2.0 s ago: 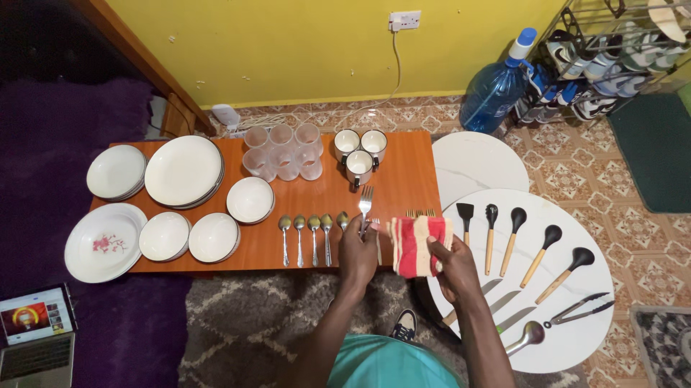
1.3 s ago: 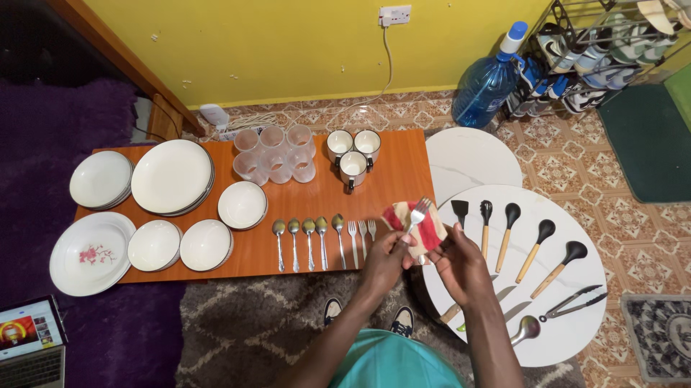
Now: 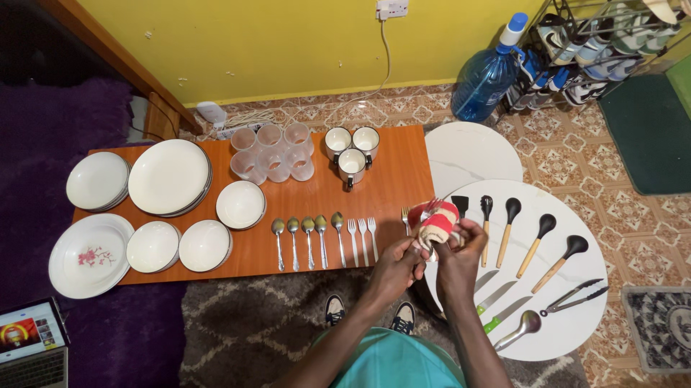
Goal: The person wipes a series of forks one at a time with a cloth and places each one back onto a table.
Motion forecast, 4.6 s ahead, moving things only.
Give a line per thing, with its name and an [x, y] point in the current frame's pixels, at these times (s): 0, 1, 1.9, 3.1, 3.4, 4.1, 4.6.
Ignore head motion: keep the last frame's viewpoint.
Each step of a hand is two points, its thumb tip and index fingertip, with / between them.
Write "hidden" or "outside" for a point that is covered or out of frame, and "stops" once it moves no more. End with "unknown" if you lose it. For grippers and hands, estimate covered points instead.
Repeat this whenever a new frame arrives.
red and cream striped cloth: [434, 224] [486, 192] [423, 223] [421, 234] [439, 231] [407, 233] [387, 263]
metal fork: [423, 221] [403, 228] hidden hidden [427, 252] [422, 215] [380, 227]
left hand: [418, 245]/[427, 259] [398, 242]/[404, 254] [414, 240]/[423, 254] [413, 260]/[422, 271] [415, 268]/[423, 282] [406, 256]/[409, 279] [382, 218]/[381, 220]
right hand: [437, 237]/[463, 216] [500, 209]/[505, 184] [435, 220]/[430, 210] [430, 230]/[420, 225] [453, 225]/[447, 215] [419, 222]/[408, 224] [386, 247]/[379, 251]

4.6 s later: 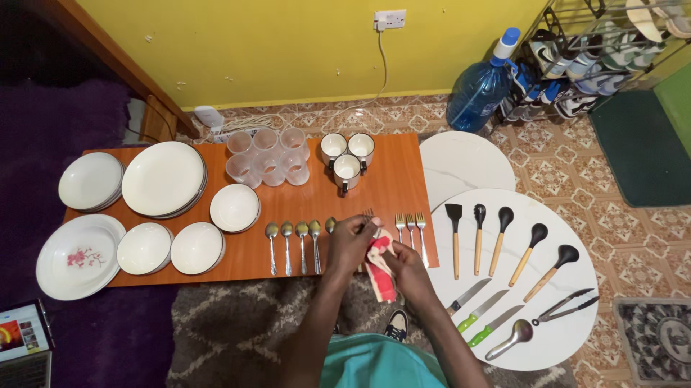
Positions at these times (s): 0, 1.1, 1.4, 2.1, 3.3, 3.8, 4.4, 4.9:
red and cream striped cloth: [381, 266] [397, 273] [402, 273] [431, 271] [457, 276] stops
metal fork: [375, 231] [369, 242] [371, 231] [408, 243] [380, 235] stops
left hand: [376, 221]/[376, 224] [358, 230]/[365, 229] [379, 243]/[386, 239] [413, 248]/[420, 247] [377, 239]/[377, 241] stops
right hand: [380, 250]/[373, 254] [395, 255]/[386, 260] [404, 255]/[393, 254] [427, 256]/[414, 252] [458, 258]/[446, 266] [461, 260]/[448, 264] stops

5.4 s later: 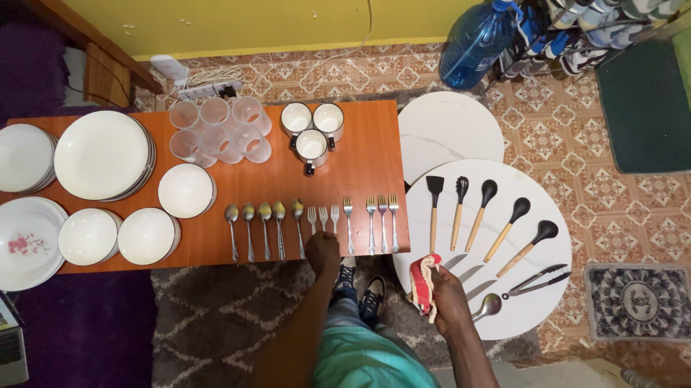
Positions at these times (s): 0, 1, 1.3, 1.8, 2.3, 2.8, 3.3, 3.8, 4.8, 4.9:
red and cream striped cloth: [423, 285] [420, 278] [421, 278] [433, 277] [441, 285] [451, 287] [443, 294] [457, 308] [403, 274] [397, 271]
metal fork: [371, 225] [371, 225] [371, 220] [362, 219] [368, 211] [360, 242] [369, 231] [367, 221] [335, 268] [333, 265]
left hand: [329, 233]/[331, 236] [365, 227]/[361, 230] [373, 215]/[363, 215] [361, 222]/[360, 219] [368, 210]/[371, 211] [360, 242]/[361, 244] [369, 228]/[373, 229] [363, 227]/[366, 223] [352, 279]/[350, 268] [337, 273]/[346, 262]
right hand: [429, 266]/[418, 267] [433, 267]/[422, 262] [443, 278]/[431, 269] [457, 278]/[444, 268] [467, 281]/[455, 271] [476, 284]/[466, 272] [469, 288]/[457, 279] [483, 303]/[472, 295] [426, 264]/[415, 258] [420, 262]/[409, 256]

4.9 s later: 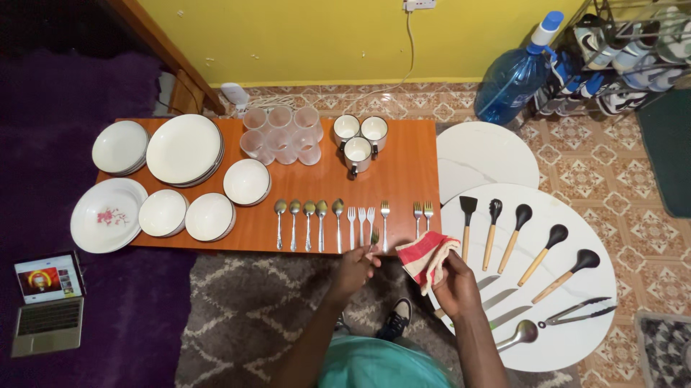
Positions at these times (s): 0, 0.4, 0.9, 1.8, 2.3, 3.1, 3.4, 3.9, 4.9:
red and cream striped cloth: [428, 258] [399, 245] [405, 249] [394, 240] [451, 235] [403, 249] [380, 252] stops
metal fork: [369, 248] hidden hidden hidden [385, 256] [407, 235] [381, 238] [374, 239] [371, 242]
left hand: [371, 258]/[380, 250] [395, 259]/[401, 269] [377, 268]/[385, 264] [382, 253]/[389, 253] [375, 262]/[381, 272] [354, 231]/[354, 228] [368, 227]/[373, 223] [359, 227]/[363, 227] [357, 231]/[359, 231]
right hand: [450, 251]/[440, 245] [407, 242]/[398, 241] [422, 241]/[410, 238] [404, 234]/[396, 233] [472, 232]/[461, 221] [407, 236]/[398, 241] [384, 250]/[376, 246] [378, 246]/[369, 249] [376, 246]/[374, 255]

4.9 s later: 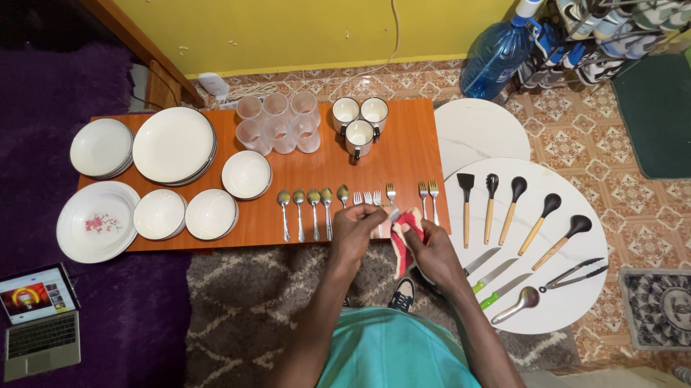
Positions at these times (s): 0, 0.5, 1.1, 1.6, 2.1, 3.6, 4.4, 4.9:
red and cream striped cloth: [405, 237] [404, 241] [431, 250] [473, 253] [485, 253] [482, 249] [488, 252] [491, 251]
metal fork: [399, 225] [389, 218] [402, 212] [396, 214] [409, 208] stops
left hand: [385, 215]/[387, 215] [368, 201]/[369, 203] [398, 217]/[399, 213] [395, 205]/[394, 200] [405, 208]/[408, 205] [401, 207]/[402, 211] [407, 217]/[401, 217] [408, 217]/[403, 219]
right hand: [405, 229]/[402, 238] [407, 235]/[404, 241] [430, 240]/[432, 252] [475, 241]/[468, 245] [484, 242]/[477, 250] [483, 233]/[474, 242] [497, 232]/[487, 241] [500, 234]/[489, 239]

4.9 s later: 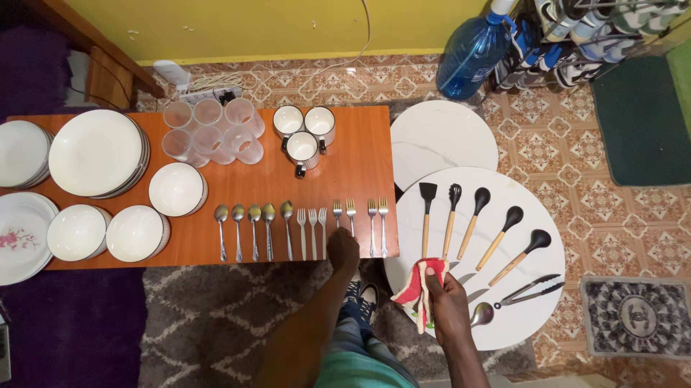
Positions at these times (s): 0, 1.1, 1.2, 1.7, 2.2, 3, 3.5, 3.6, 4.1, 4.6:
red and cream striped cloth: [420, 288] [431, 281] [429, 282] [438, 274] [400, 261] [389, 245] [341, 251] [349, 247] [387, 246] [338, 253]
metal fork: [373, 227] [371, 222] [368, 220] [370, 235] [363, 248] [350, 275] [337, 271] [335, 270] [323, 266] [321, 278]
left hand: [354, 235]/[349, 237] [373, 223]/[367, 221] [371, 226]/[367, 225] [369, 240]/[367, 234] [398, 285]/[399, 280] [325, 292]/[331, 282] [314, 278]/[322, 268] [314, 278]/[320, 267] [301, 281]/[312, 277] [313, 266]/[315, 268]
right hand: [430, 270]/[421, 274] [448, 277]/[438, 273] [449, 280]/[442, 272] [462, 277]/[452, 264] [410, 252]/[407, 247] [402, 234]/[392, 223] [353, 239]/[343, 234] [363, 240]/[352, 235] [404, 230]/[395, 226] [343, 245]/[334, 242]

